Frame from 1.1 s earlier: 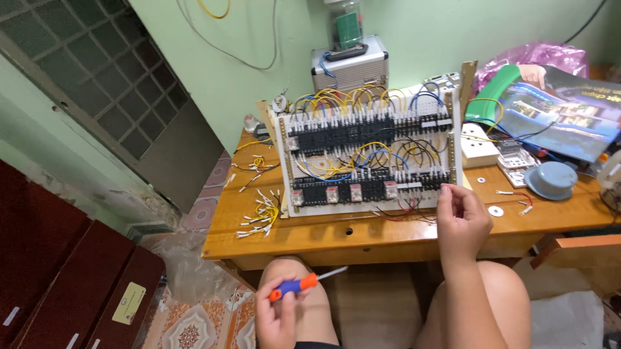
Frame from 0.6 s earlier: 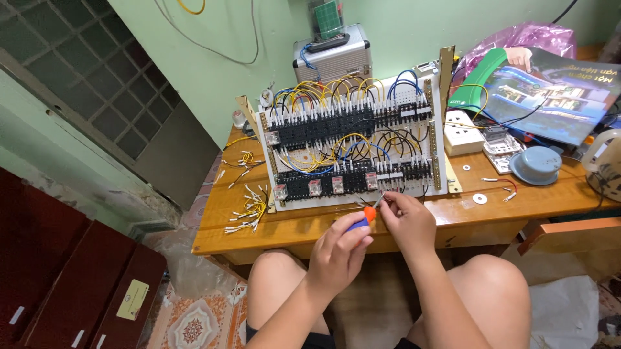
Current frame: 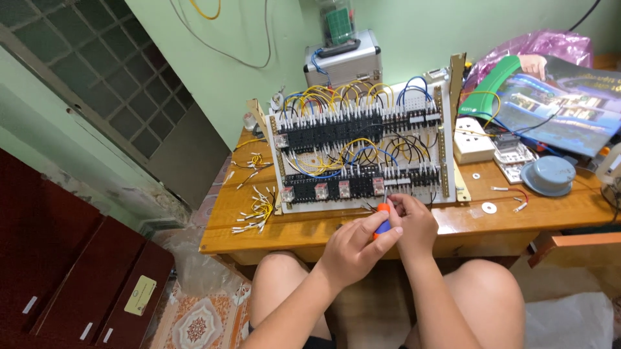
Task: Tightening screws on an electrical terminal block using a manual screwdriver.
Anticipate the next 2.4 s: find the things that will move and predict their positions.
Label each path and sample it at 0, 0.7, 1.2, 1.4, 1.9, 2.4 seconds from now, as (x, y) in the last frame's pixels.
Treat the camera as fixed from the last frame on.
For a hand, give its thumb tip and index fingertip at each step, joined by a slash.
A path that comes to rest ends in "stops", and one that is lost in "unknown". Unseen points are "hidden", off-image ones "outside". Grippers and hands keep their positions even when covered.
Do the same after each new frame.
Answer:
left hand: (387, 237)/(400, 230) (386, 219)/(395, 210) (385, 220)/(398, 212) (384, 221)/(392, 217) (386, 221)/(392, 208) (384, 219)/(405, 194)
right hand: (388, 202)/(391, 200) (395, 208)/(390, 201) (393, 207)/(389, 192) stops

